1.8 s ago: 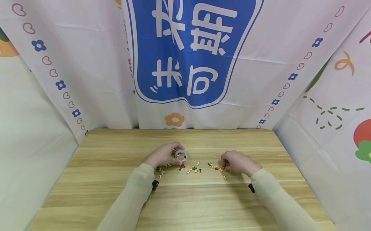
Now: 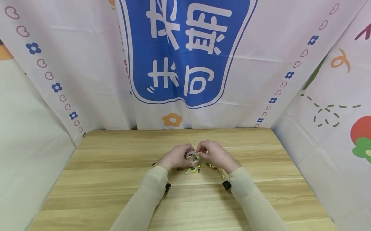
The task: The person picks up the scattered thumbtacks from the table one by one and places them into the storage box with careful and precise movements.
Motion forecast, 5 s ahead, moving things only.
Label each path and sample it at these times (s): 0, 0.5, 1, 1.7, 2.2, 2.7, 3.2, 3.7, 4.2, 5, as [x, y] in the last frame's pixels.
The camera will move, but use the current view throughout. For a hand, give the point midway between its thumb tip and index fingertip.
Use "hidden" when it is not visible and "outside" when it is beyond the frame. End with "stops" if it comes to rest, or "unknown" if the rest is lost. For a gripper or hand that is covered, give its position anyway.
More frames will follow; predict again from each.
yellow thumbtack: [219, 169] [219, 169] [219, 169] [219, 169] [218, 168] [214, 161] [210, 154] [201, 153] [197, 155] hidden
right hand: [192, 155] [192, 155] [199, 158] [211, 166] [215, 169] [213, 163] [206, 154] [197, 154] [191, 155] [209, 165]

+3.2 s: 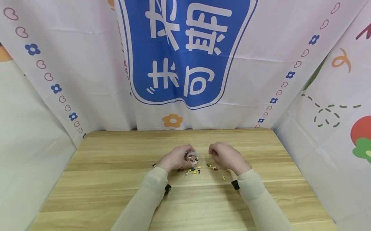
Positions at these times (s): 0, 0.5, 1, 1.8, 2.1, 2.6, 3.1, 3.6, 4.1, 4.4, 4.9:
yellow thumbtack: [211, 155] [202, 154] [197, 156] hidden hidden hidden hidden hidden hidden hidden hidden
red thumbtack: [215, 169] [215, 169] hidden hidden [214, 168] [213, 167] [212, 166] [211, 162] [208, 156] [204, 153] [199, 154]
right hand: [206, 155] [197, 155] [192, 156] [210, 166] [212, 168] [212, 170] [212, 170] [211, 166] [203, 157] [197, 155] [194, 156]

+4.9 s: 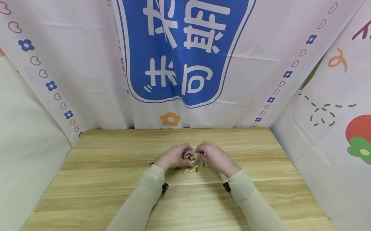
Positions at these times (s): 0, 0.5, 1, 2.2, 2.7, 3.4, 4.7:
yellow thumbtack: [208, 165] [208, 165] [208, 165] [208, 165] [206, 159] [195, 155] hidden
right hand: [192, 155] [202, 161] [204, 166] [206, 166] [202, 160] [190, 156] [202, 165]

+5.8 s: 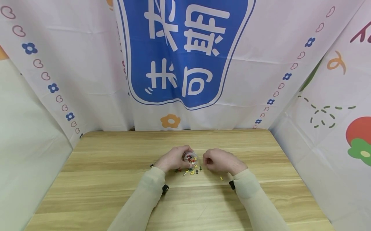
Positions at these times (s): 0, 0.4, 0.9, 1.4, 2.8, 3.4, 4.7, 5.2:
right hand: [203, 165] [197, 163] [192, 159] [191, 159] [196, 161] [190, 158] [223, 168] [217, 167]

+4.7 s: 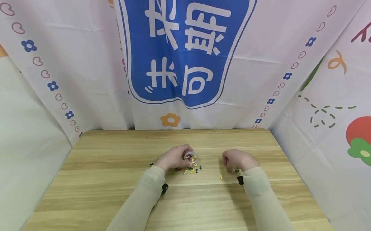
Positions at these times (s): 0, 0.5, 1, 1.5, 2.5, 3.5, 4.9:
white thumbtack: [225, 168] [220, 166] [215, 164] stops
right hand: [223, 168] [216, 166] [212, 165] [211, 162] [192, 157] [204, 158] [211, 164]

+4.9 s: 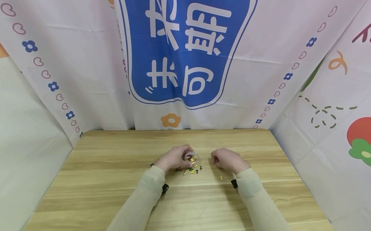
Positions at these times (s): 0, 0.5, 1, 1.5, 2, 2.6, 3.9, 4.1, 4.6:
white thumbtack: [214, 164] [212, 161] [205, 156] [195, 155] hidden hidden hidden hidden hidden
white thumbtack: [234, 171] [234, 171] [234, 171] [234, 171] [234, 171] [234, 171] [228, 167] [224, 165] [215, 163]
right hand: [211, 164] [210, 163] [201, 157] [190, 158] [198, 155] [220, 158] [226, 168] [220, 165] [211, 162]

